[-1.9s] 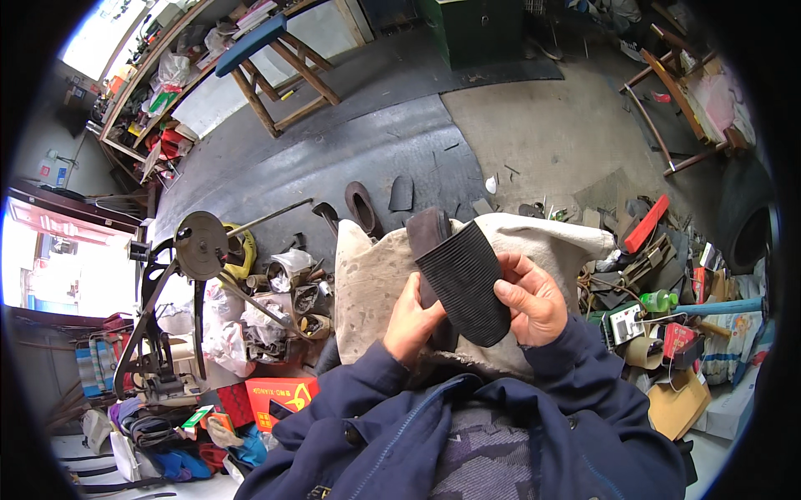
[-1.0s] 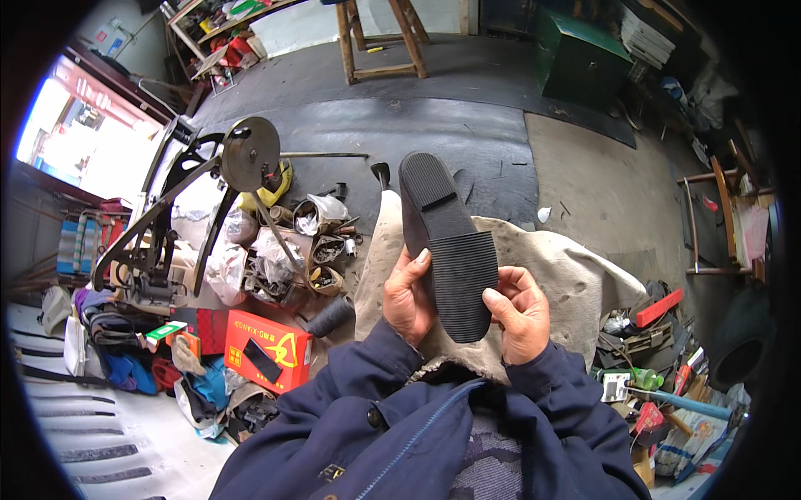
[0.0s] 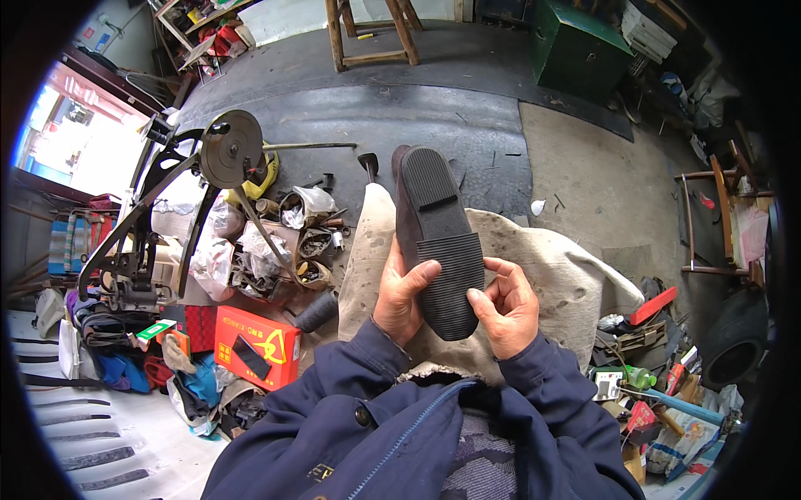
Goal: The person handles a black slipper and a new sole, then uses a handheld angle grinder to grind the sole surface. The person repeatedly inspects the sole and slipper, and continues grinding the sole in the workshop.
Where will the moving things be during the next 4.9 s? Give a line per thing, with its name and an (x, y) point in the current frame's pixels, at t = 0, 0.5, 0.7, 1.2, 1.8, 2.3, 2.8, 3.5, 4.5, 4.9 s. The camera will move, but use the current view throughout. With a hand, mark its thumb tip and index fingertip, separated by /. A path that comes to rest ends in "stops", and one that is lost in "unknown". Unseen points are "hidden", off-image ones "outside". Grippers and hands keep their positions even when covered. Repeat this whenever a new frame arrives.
dark slipper: (436, 229) (438, 241) (445, 248) (459, 244) (499, 274) (475, 299) (417, 329) (454, 298) (434, 310) (436, 310)
black ribbed rubber half sole: (451, 284) (449, 284) (467, 274) (482, 265) (518, 275) (480, 211) (399, 273) (437, 257) (412, 275) (415, 275)
left hand: (436, 262)/(427, 219) (436, 256)/(435, 222) (429, 242)/(441, 222) (441, 256)/(441, 221) (496, 279)/(525, 264) (475, 243)/(472, 217) (355, 251)/(364, 224) (377, 272)/(418, 241) (428, 286)/(427, 268) (432, 290)/(429, 273)
right hand: (471, 295)/(483, 263) (457, 294)/(462, 262) (477, 276)/(464, 263) (499, 264)/(481, 262) (538, 256)/(505, 250) (487, 317)/(489, 272) (489, 330)/(428, 300) (454, 303)/(457, 274) (442, 324)/(441, 280) (433, 329)/(444, 293)

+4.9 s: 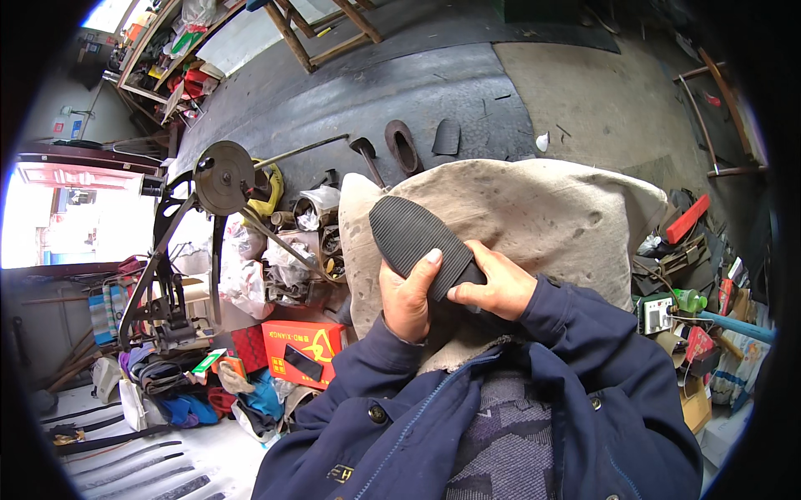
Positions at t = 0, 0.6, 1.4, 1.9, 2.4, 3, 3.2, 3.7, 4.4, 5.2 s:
dark slipper: (448, 272) (452, 270) (494, 289) (500, 317) (448, 260) stops
black ribbed rubber half sole: (418, 242) (423, 242) (519, 275) (518, 305) (415, 234) stops
left hand: (436, 253)/(430, 236) (439, 254)/(437, 237) (501, 305)/(480, 262) (508, 324)/(504, 283) (429, 249)/(429, 221) (419, 245)/(412, 224) stops
right hand: (450, 292)/(458, 253) (457, 282)/(458, 259) (497, 320)/(477, 242) (506, 339)/(488, 280) (473, 234)/(465, 192) (459, 284)/(466, 234) (457, 284)/(468, 237) (465, 268)/(467, 255) (462, 274)/(461, 259) (475, 246)/(471, 249)

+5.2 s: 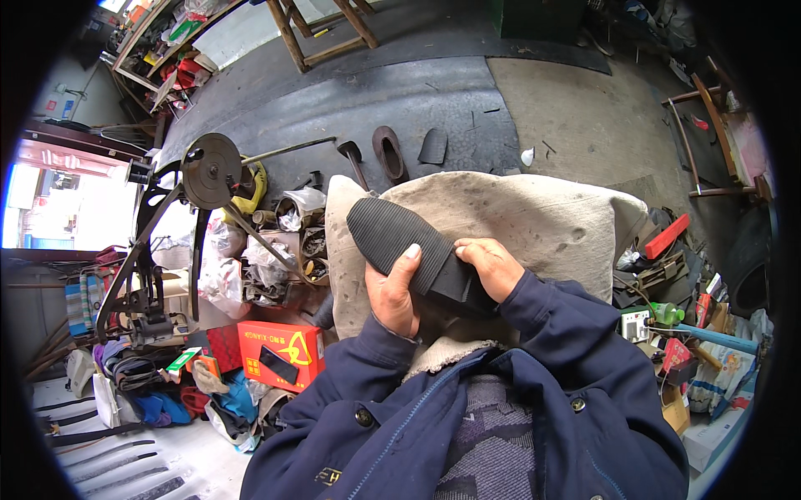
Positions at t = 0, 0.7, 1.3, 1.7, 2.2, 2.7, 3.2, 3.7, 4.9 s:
dark slipper: (433, 269) (430, 268) (430, 268) (431, 265) (432, 267) (438, 284) (428, 276) (424, 270) (459, 266)
black ribbed rubber half sole: (398, 242) (394, 238) (396, 236) (401, 235) (416, 246) (418, 244) (417, 254) (408, 252) (450, 221)
left hand: (411, 249)/(403, 230) (390, 240)/(401, 227) (414, 248)/(395, 222) (427, 254)/(396, 219) (416, 265)/(396, 229) (416, 267)/(415, 259) (401, 247)/(371, 221) (394, 240)/(371, 221) (402, 219)/(407, 188)
right hand: (460, 253)/(455, 256) (450, 269)/(434, 258) (449, 267)/(433, 258) (437, 259)/(438, 260) (456, 279)/(450, 259) (467, 305)/(463, 275) (456, 293)/(452, 267) (449, 287)/(444, 261) (479, 245)/(450, 247)

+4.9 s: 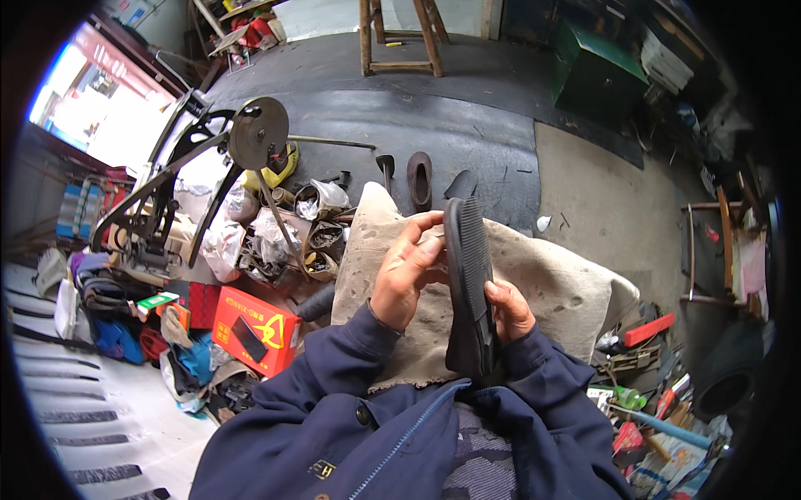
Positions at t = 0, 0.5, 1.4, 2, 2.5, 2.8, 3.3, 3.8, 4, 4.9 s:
dark slipper: (467, 297) (460, 289) (459, 290) (452, 292) (454, 295) (460, 300) (459, 288) (480, 304) (477, 303) (457, 294)
black ribbed rubber half sole: (472, 256) (464, 258) (458, 257) (448, 256) (452, 259) (456, 261) (460, 256) (485, 275) (481, 273) (457, 261)
left hand: (436, 240)/(445, 215) (430, 248)/(447, 224) (430, 247)/(447, 230) (440, 232)/(445, 222) (446, 236)/(449, 229) (452, 240)/(455, 238) (456, 235)/(456, 223) (483, 312)/(487, 276) (480, 311)/(478, 275) (445, 291)/(443, 252)
right hand: (489, 285)/(462, 279) (473, 289)/(485, 241) (466, 290)/(486, 238) (489, 282)/(463, 265) (464, 291)/(457, 263) (471, 286)/(459, 270) (468, 295)/(464, 263) (472, 335)/(474, 282) (469, 334)/(471, 280) (467, 281)/(476, 233)

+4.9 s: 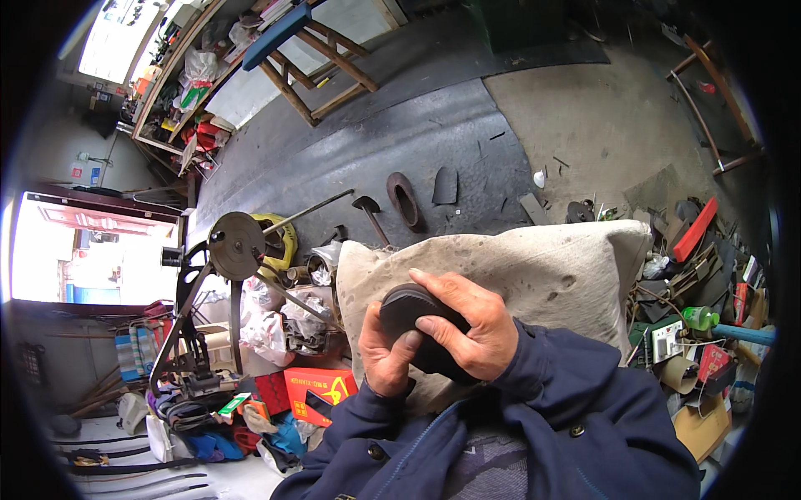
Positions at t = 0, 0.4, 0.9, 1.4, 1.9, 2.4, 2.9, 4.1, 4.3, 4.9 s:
dark slipper: (425, 337) (449, 325) (466, 315) (464, 313) (457, 308) (438, 315) (341, 314) (344, 298) (332, 296) (332, 296)
black ribbed rubber half sole: (413, 306) (438, 294) (461, 287) (456, 283) (438, 272) (423, 283) (309, 289) (330, 286) (321, 285) (321, 285)
left hand: (418, 336)/(401, 300) (438, 311)/(424, 293) (424, 309)/(450, 287) (455, 305)/(448, 269) (433, 288)/(436, 267) (422, 305)/(415, 276) (307, 306)/(311, 283) (330, 295)/(315, 301) (350, 270)/(336, 260) (471, 203)/(453, 190)
right hand: (427, 323)/(414, 274) (442, 291)/(431, 259) (469, 252)/(462, 230) (463, 252)/(458, 231) (458, 267)/(455, 239) (450, 302)/(440, 265) (449, 316)/(438, 285) (468, 304)/(469, 298) (464, 310)/(464, 305) (489, 311)/(494, 302)

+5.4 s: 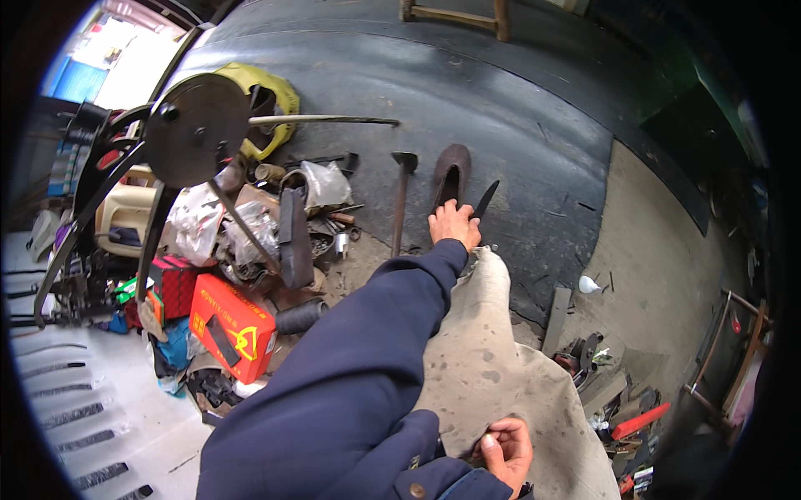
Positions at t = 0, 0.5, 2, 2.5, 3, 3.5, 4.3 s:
dark slipper: (451, 179) (454, 175) (427, 470) (413, 480) (422, 470) stops
black ribbed rubber half sole: (484, 201) (434, 142) (464, 441) (440, 451) (449, 439) stops
left hand: (475, 221)/(470, 213) (435, 153)/(435, 151) (415, 459)/(427, 431) (457, 460)/(477, 394) (465, 451)/(481, 383) (429, 465)/(475, 384) (447, 455)/(474, 392)
right hand: (477, 440)/(485, 417) (467, 435)/(474, 414) (444, 491)/(439, 436) (418, 492)/(421, 430) (439, 463)/(458, 416) (455, 469)/(465, 416) (450, 460)/(521, 413)

